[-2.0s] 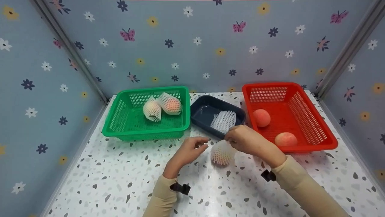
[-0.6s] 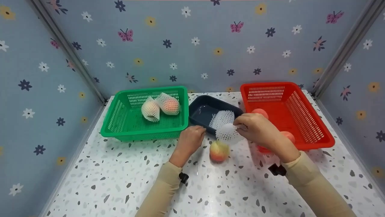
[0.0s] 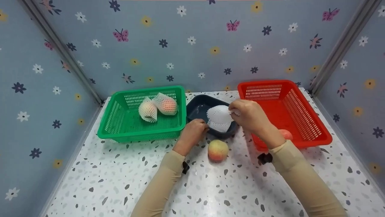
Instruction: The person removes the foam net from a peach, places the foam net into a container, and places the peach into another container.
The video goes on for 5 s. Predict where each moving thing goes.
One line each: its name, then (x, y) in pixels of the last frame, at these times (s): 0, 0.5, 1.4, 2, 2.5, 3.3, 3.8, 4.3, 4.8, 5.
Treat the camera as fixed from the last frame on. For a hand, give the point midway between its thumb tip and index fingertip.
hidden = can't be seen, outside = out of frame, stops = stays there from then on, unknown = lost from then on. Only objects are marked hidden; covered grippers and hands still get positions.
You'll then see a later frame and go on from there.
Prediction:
white foam net: (219, 115) (216, 105) (206, 113) (205, 115) stops
right hand: (226, 108) (218, 104) (204, 110) (201, 121) (204, 122) (203, 123) (204, 122) (203, 121) (204, 112) (208, 110)

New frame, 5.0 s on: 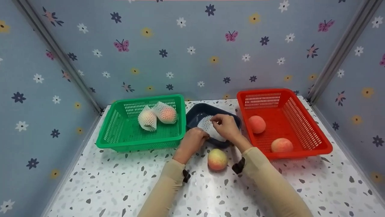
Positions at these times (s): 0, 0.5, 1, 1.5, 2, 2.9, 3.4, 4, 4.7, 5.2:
yellow-red peach: (218, 160) (218, 160) (217, 161) (216, 163) (220, 160) (273, 140) (286, 120) (280, 110) (265, 130) (262, 136)
left hand: (204, 134) (204, 134) (204, 134) (204, 134) (204, 134) (254, 150) (261, 153) stops
right hand: (208, 119) (212, 140) (203, 160) (206, 157) (212, 160) (263, 138) (276, 117) (270, 108) (256, 127) (253, 131)

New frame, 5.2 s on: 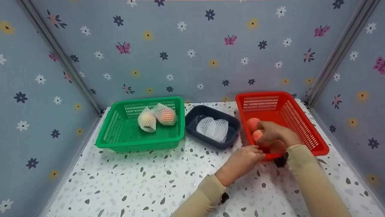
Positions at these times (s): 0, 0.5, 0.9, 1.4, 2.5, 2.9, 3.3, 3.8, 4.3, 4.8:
left hand: (257, 155) (258, 155) (258, 154) (259, 154) (260, 157) (247, 166) (197, 144) (160, 112) (163, 113) (164, 113)
right hand: (251, 133) (248, 135) (248, 135) (249, 134) (255, 130) (252, 125) (232, 147) (219, 171) (216, 179) (215, 179)

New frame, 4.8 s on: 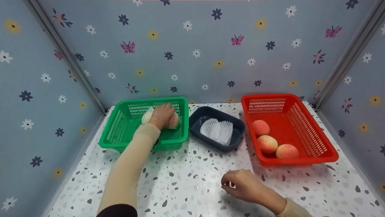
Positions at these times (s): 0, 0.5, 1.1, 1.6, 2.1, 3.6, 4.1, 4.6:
red-orange peach: (172, 120) (171, 123) (174, 122) (177, 121) (189, 125) (217, 158) (218, 160) (219, 161)
white foam net: (173, 120) (173, 123) (175, 122) (179, 120) (191, 125) (217, 158) (218, 160) (219, 161)
left hand: (168, 114) (167, 121) (170, 118) (174, 115) (184, 121) (216, 155) stops
right hand: (219, 183) (220, 182) (224, 180) (226, 177) (229, 171) (234, 164) (236, 166) (233, 163)

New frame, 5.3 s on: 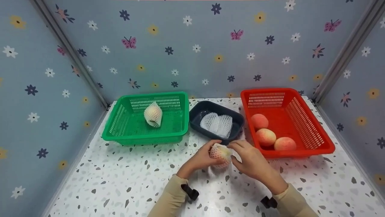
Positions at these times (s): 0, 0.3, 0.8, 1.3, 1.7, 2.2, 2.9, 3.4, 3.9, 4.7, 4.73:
red-orange peach: (220, 156) (220, 155) (226, 162) (226, 161) (224, 159) (222, 157) (220, 157) (222, 158) (226, 158) stops
white foam net: (220, 156) (218, 155) (224, 162) (225, 160) (222, 158) (221, 156) (220, 155) (222, 154) (232, 149) (230, 116) (230, 115)
left hand: (218, 148) (218, 148) (206, 144) (201, 142) (201, 141) (202, 141) (203, 134) (205, 131) stops
right hand: (225, 150) (219, 152) (223, 154) (225, 157) (222, 152) (223, 145) (223, 142) (227, 140) (235, 134) (235, 117) (234, 116)

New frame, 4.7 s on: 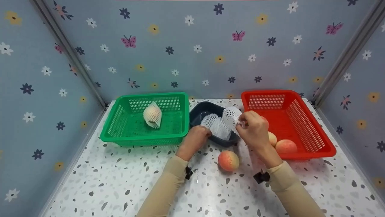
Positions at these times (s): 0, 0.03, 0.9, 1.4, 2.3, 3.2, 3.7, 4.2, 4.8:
white foam net: (232, 118) (231, 117) (228, 124) (227, 126) stops
right hand: (236, 119) (235, 118) (217, 129) (214, 138) (215, 143) (215, 139) (216, 135) (217, 151) (212, 162)

